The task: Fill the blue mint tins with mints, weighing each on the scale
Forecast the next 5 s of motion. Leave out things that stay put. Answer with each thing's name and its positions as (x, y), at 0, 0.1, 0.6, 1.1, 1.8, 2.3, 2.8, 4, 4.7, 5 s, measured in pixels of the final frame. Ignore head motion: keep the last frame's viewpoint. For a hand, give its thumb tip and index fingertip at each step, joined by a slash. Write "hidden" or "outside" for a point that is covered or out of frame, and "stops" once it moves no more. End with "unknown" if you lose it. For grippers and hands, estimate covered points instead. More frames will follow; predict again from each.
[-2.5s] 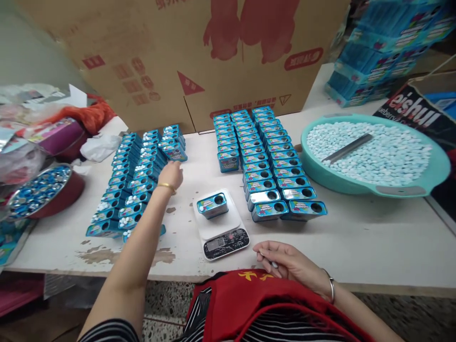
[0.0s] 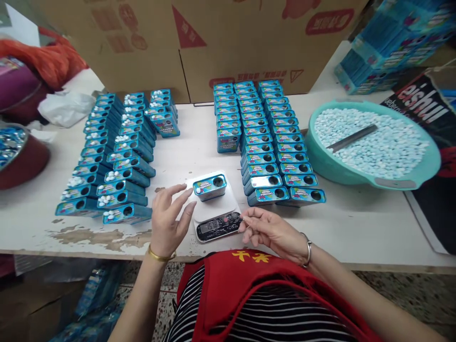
blue mint tin: (210, 186) (210, 186) (221, 191) (205, 189) (208, 186) (208, 186) (208, 186) (208, 186) (218, 190) (219, 191)
handful of white mints: hidden hidden (228, 210) (227, 205) (246, 215) (272, 246) (266, 249) (275, 235) (263, 227) (248, 207)
left hand: (193, 204)/(195, 191) (194, 203)/(196, 189) (208, 197)/(214, 185) (199, 200)/(209, 195) (207, 198)/(196, 176) (264, 246)/(264, 247) (243, 222)/(248, 217) (213, 191)/(208, 171) (218, 196)/(220, 184) (221, 204)/(226, 192)
right hand: (243, 217)/(243, 220) (241, 218)/(242, 223) (231, 195)/(223, 198) (227, 194)/(223, 195) (246, 206)/(235, 205) (263, 233)/(261, 230) (258, 238)/(250, 235) (270, 229)/(265, 225) (258, 215)/(248, 220) (244, 193)/(239, 199)

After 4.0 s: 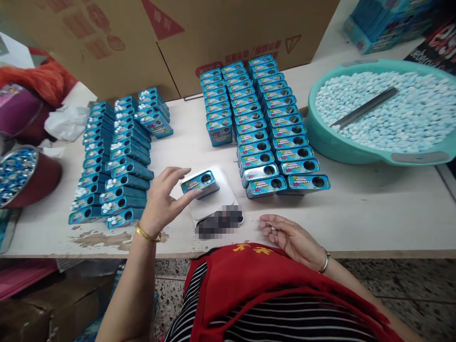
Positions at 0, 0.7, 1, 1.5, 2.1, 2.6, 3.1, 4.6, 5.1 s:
blue mint tin: (199, 184) (208, 190) (208, 190) (209, 193) (212, 143) (220, 138) stops
blue mint tin: (158, 124) (158, 124) (158, 124) (158, 124) (158, 124) (147, 117) (163, 144) (200, 189) (200, 189)
handful of white mints: (273, 229) (257, 223) (238, 205) (237, 204) (236, 206) (236, 215) (238, 215) hidden (223, 222)
left hand: (200, 191)/(194, 171) (207, 196)/(206, 183) (210, 205)/(213, 192) (207, 200)/(209, 189) (214, 150)/(209, 138) (174, 119)/(162, 109) (167, 145)/(162, 147) (248, 242)/(249, 240) (196, 207)/(195, 201)
right hand: (267, 223)/(263, 219) (251, 211)/(242, 217) (233, 190)/(227, 198) (232, 192)/(224, 198) (233, 200)/(228, 203) (232, 205)/(226, 212) (235, 208)/(229, 212) (245, 225)/(237, 224) (223, 207)/(211, 215)

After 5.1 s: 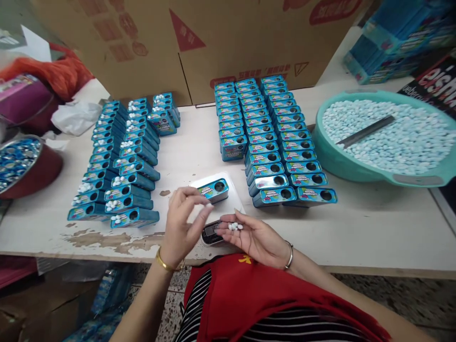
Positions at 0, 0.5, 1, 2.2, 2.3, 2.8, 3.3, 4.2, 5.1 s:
blue mint tin: (213, 192) (216, 193) (221, 201) (208, 190) (209, 188) (210, 189) (210, 189) (230, 152) (232, 154)
blue mint tin: (162, 122) (162, 122) (162, 122) (162, 122) (162, 122) (162, 122) (162, 122) (162, 122) (215, 175)
handful of white mints: (235, 226) (242, 220) (246, 212) (256, 221) (258, 223) (263, 232) (262, 233) (262, 225) (270, 226)
left hand: (212, 209)/(211, 202) (220, 201)/(217, 185) (213, 205)/(224, 194) (215, 199)/(206, 184) (215, 199)/(204, 180) (180, 193)/(173, 177) (190, 193)/(184, 179) (228, 156)/(227, 141) (220, 179)/(210, 180)
right hand: (235, 211)/(223, 218) (241, 207)/(233, 210) (241, 197)/(238, 202) (254, 210)/(245, 212) (256, 213)/(247, 214) (263, 225)/(254, 223) (261, 225)/(250, 223) (262, 215)/(251, 216) (268, 218)/(258, 218)

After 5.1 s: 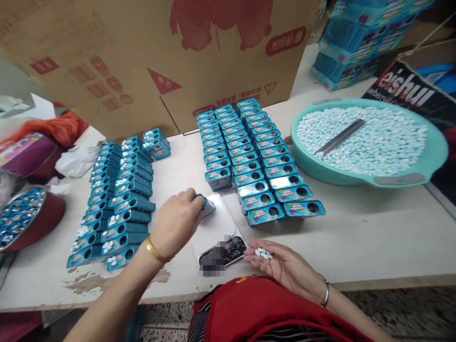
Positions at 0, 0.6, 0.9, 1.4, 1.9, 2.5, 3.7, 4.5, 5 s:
blue mint tin: (204, 206) (212, 227) stops
handful of white mints: (264, 254) (279, 272) (278, 277) (262, 281) (263, 287) (253, 265) (284, 259) (266, 267) (255, 266)
left hand: (208, 211)/(199, 213) (208, 196)/(201, 206) (210, 207)/(205, 210) (215, 281)/(215, 265) (261, 294)/(264, 291) (251, 273)/(253, 274) (200, 261)/(199, 255) (194, 250)/(190, 248) (255, 277)/(264, 267)
right hand: (260, 245)/(252, 245) (275, 261)/(265, 259) (275, 268)/(265, 266) (263, 274)/(250, 268) (257, 273)/(246, 264) (248, 252)/(240, 243) (285, 250)/(275, 242) (262, 254)/(252, 252) (254, 244)/(238, 246)

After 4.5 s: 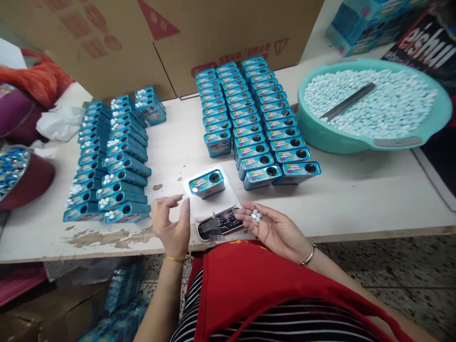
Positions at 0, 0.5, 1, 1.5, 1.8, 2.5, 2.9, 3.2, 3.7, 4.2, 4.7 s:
handful of white mints: (256, 216) (247, 212) (245, 214) (250, 211) hidden hidden hidden hidden hidden hidden hidden
left hand: (188, 199)/(185, 197) (246, 219)/(256, 211) (240, 216)/(248, 214) (220, 187)/(226, 180) (267, 232)/(266, 235) (256, 229)/(257, 227) (206, 169)/(209, 167) (215, 157)/(227, 153) (226, 159)/(231, 156) (215, 158)/(216, 161) (244, 236)/(248, 239)
right hand: (254, 206)/(245, 203) (247, 195)/(232, 194) (241, 197)/(236, 197) (249, 194)/(236, 194) (265, 210)/(249, 209) (260, 213)/(244, 214) (263, 207)/(246, 209) (266, 204)/(250, 205) (265, 200)/(250, 201) (264, 201)/(249, 201) (242, 212)/(228, 218)

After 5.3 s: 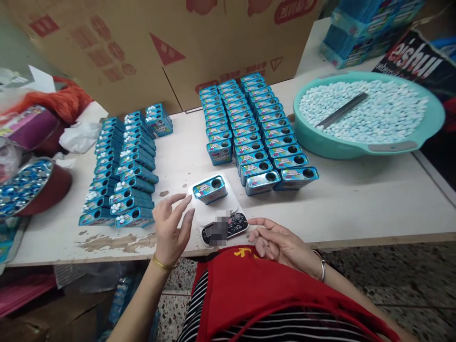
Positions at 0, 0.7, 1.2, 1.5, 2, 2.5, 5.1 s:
blue mint tin: (209, 189) (210, 187) (219, 158) stops
blue mint tin: (160, 124) (160, 124) (160, 124) (155, 123) (155, 124) (174, 193) (180, 192)
white digital scale: (217, 211) (217, 211) (217, 211) (214, 213) (184, 212) (187, 209) (187, 209)
left hand: (191, 211)/(194, 198) (213, 193)/(212, 177) (220, 163)/(220, 149) (167, 126)/(161, 115) (156, 123)/(157, 122) (166, 188)/(165, 189) unknown
right hand: (257, 228)/(250, 224) (254, 219)/(249, 218) (252, 207)/(247, 209) (234, 210)/(229, 201) (199, 208)/(196, 196) (220, 218)/(218, 215) (326, 120)/(336, 117)

